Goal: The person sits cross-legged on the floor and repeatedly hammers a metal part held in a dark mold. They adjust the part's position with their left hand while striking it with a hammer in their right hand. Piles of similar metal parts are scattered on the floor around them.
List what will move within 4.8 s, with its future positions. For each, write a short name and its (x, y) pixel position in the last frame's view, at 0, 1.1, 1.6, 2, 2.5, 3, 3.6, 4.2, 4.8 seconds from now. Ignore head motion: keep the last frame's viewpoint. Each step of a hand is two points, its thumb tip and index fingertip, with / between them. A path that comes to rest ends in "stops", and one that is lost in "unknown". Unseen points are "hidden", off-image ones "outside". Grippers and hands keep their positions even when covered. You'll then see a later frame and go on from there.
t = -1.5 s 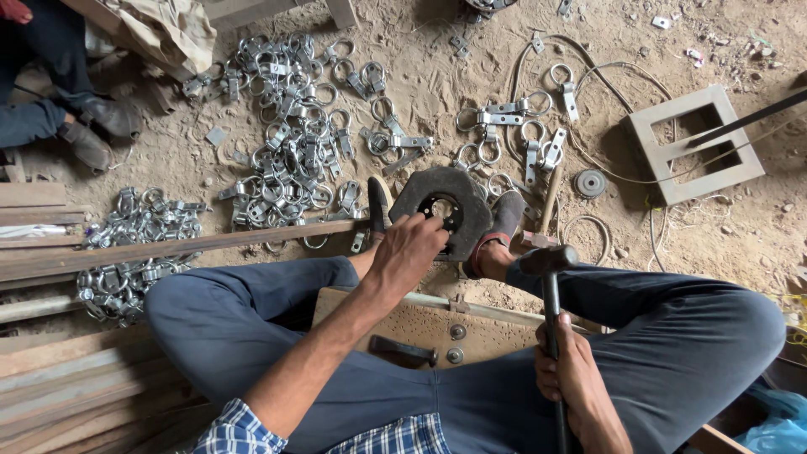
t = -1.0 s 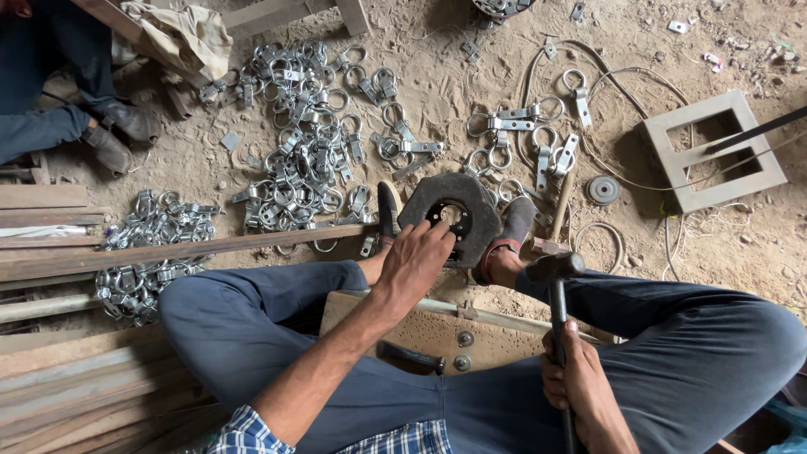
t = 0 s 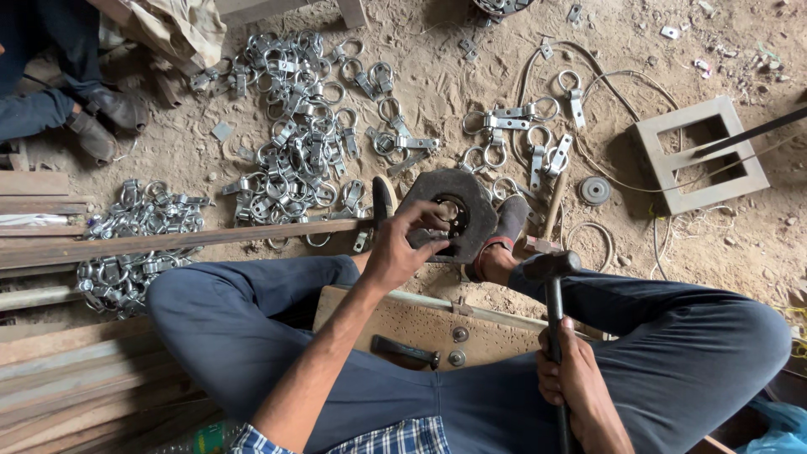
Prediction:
ball-peen hammer: (554, 300) (492, 258) (488, 267) (490, 258) (481, 252) (480, 253) (474, 262) (485, 262) (499, 250)
left hand: (449, 247)/(443, 224) (457, 253)/(438, 203) (457, 250)/(438, 205) (460, 253)/(437, 199) (459, 267)/(433, 194) (455, 269)/(435, 193) (456, 268)/(436, 193) (456, 269)/(431, 191) (459, 267)/(417, 187)
right hand: (565, 317)/(545, 350) (500, 285)/(493, 319) (489, 288)/(489, 320) (496, 280)/(499, 317) (506, 269)/(504, 309) (504, 270)/(501, 310) (492, 279)/(496, 320) (499, 274)/(507, 315) (512, 260)/(516, 299)

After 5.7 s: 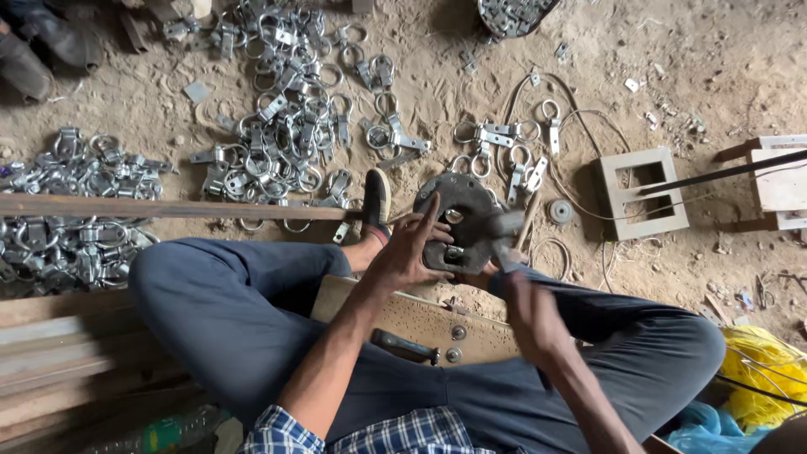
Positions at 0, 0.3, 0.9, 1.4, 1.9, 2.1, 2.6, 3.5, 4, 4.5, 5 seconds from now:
ball-peen hammer: (507, 259) (553, 238) (518, 271) (536, 267) (522, 272) (495, 287) (557, 298) (536, 228) (505, 192) (531, 186) (510, 207)
folded metal clip: (454, 253) (454, 251) (453, 255) (454, 249) (451, 250) (447, 255) (450, 233) (455, 198) stops
left hand: (453, 284)/(435, 200) (453, 283)/(435, 198) (453, 285)/(437, 200) (452, 282)/(435, 196) (451, 283)/(436, 198) (452, 283)/(438, 202) (462, 264)/(456, 248) (451, 224)/(453, 184) (448, 225)/(453, 190) (449, 231)/(449, 189) (449, 230)/(447, 184)
right hand: (519, 273)/(515, 315) (566, 271)/(548, 313) (533, 292)/(520, 323) (537, 291)/(535, 327) (524, 290)/(522, 326) (514, 293)/(522, 340) (579, 316)/(561, 362) (543, 260)/(547, 256) (510, 227)/(511, 216) (523, 232)/(532, 198) (510, 241)/(514, 204)

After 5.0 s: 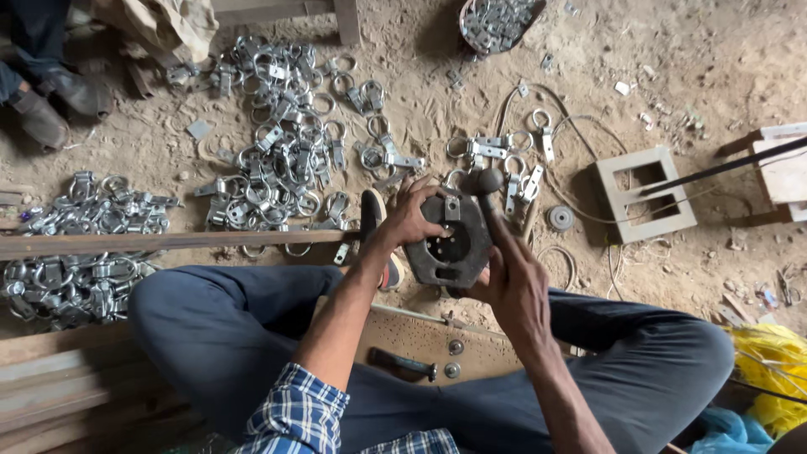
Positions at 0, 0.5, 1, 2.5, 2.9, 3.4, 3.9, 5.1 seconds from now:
ball-peen hammer: (490, 214) (472, 228) (477, 232) (490, 228) (489, 229) (491, 234) (508, 213) (479, 218)
folded metal clip: (451, 208) hidden hidden hidden hidden (435, 205) (438, 207) (442, 207)
left hand: (445, 241)/(440, 196) (444, 238)/(438, 198) (436, 234)/(437, 195) (436, 204)/(454, 186) (433, 196)/(452, 176) (429, 235)/(439, 194) (428, 235)/(438, 196) (437, 234)/(437, 193)
right hand: (493, 248)/(493, 211) (474, 258)/(482, 218) (478, 267)/(482, 223) (493, 267)/(502, 227) (490, 268)/(500, 228) (492, 271)/(498, 230) (498, 257)/(509, 219) (483, 254)/(485, 216)

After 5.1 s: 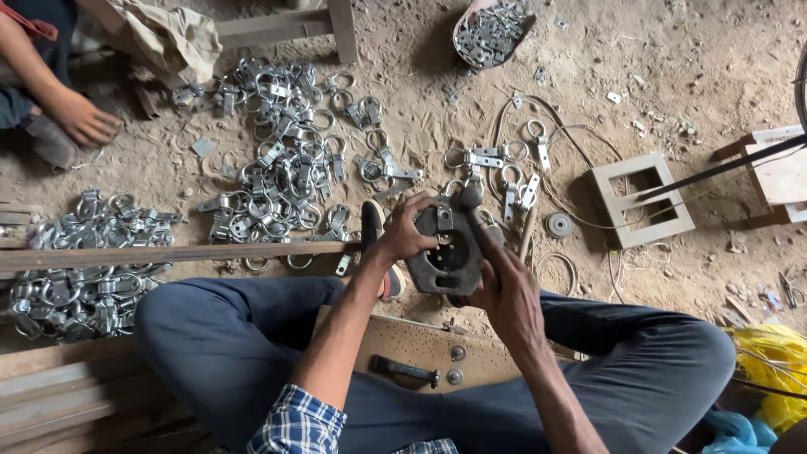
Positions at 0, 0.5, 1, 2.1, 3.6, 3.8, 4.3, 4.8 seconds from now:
ball-peen hammer: (478, 227) (456, 241) (485, 234) (472, 243) (450, 252) (449, 249) (476, 238) (467, 227)
folded metal clip: (444, 218) (445, 220) (446, 221) (425, 232) hidden hidden (429, 235) (429, 235)
left hand: (440, 245)/(438, 205) (437, 247)/(435, 205) (438, 247)/(439, 210) (432, 236)/(420, 215) (366, 239)/(366, 241) (371, 241)/(373, 238) (365, 239)/(370, 233) (367, 237)/(366, 234)
right hand: (483, 261)/(484, 224) (470, 275)/(464, 236) (482, 269)/(487, 230) (477, 277)/(477, 237) (470, 283)/(462, 243) (471, 283)/(456, 245) (475, 276)/(475, 238) (475, 267)/(470, 230)

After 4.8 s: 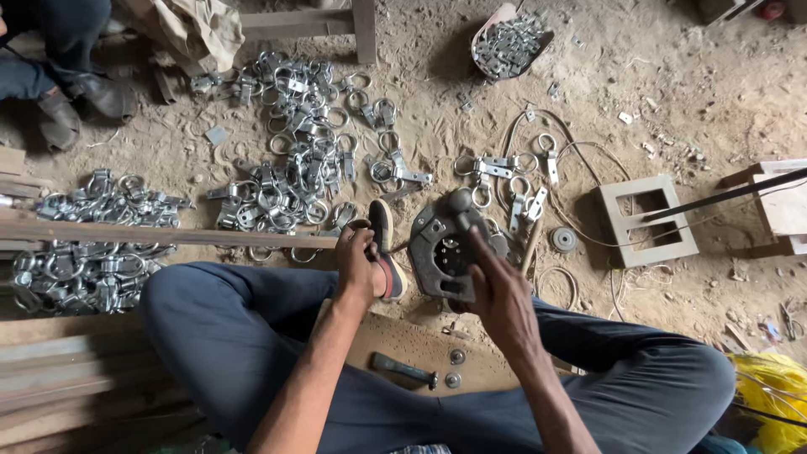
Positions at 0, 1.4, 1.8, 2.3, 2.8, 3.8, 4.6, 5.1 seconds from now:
ball-peen hammer: (470, 228) (464, 244) (468, 247) (457, 254) (466, 264) (461, 266) (463, 276) (465, 277)
folded metal clip: (435, 230) hidden hidden hidden hidden (419, 174) (428, 235) (430, 238)
left hand: (369, 232)/(368, 229) (398, 234)/(401, 233) (393, 238)/(398, 237) (394, 230)/(399, 231) (388, 221)/(390, 222) (420, 178)/(416, 174) (427, 241)/(424, 222) (415, 240)/(413, 226)
right hand: (475, 269)/(474, 232) (469, 281)/(471, 242) (474, 280)/(476, 243) (467, 294)/(464, 252) (474, 296)/(472, 256) (470, 300)/(467, 259) (468, 302)/(466, 264) (469, 304)/(466, 267)

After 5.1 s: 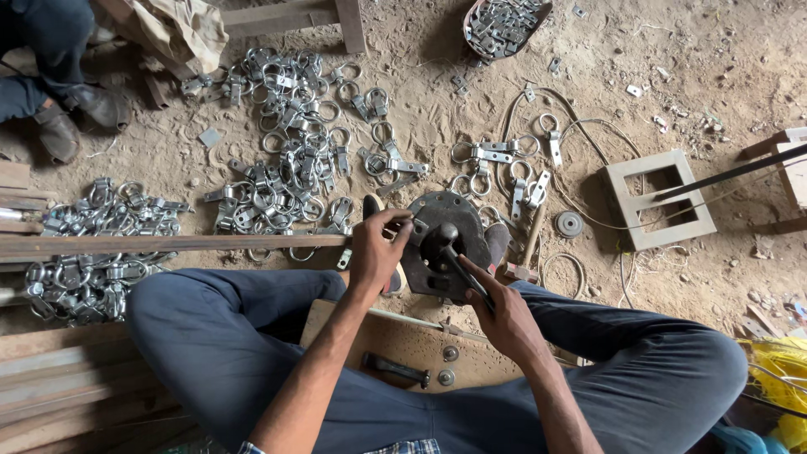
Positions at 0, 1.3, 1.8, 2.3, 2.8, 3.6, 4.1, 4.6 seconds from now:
ball-peen hammer: (463, 265) (439, 246) (458, 237) (499, 213) (463, 231) (483, 254) (509, 237) (460, 245)
left hand: (412, 229)/(409, 216) (441, 291)/(415, 238) (453, 303)/(400, 222) (445, 299)/(398, 214) (450, 293)/(406, 207) (445, 301)/(429, 228) (449, 303)/(384, 219) (433, 259)/(411, 202)
right hand: (467, 292)/(464, 255) (462, 281)/(448, 239) (465, 271)/(462, 233) (493, 259)/(496, 223) (474, 267)/(474, 228) (481, 286)/(490, 249) (497, 278)/(510, 241) (463, 283)/(473, 240)

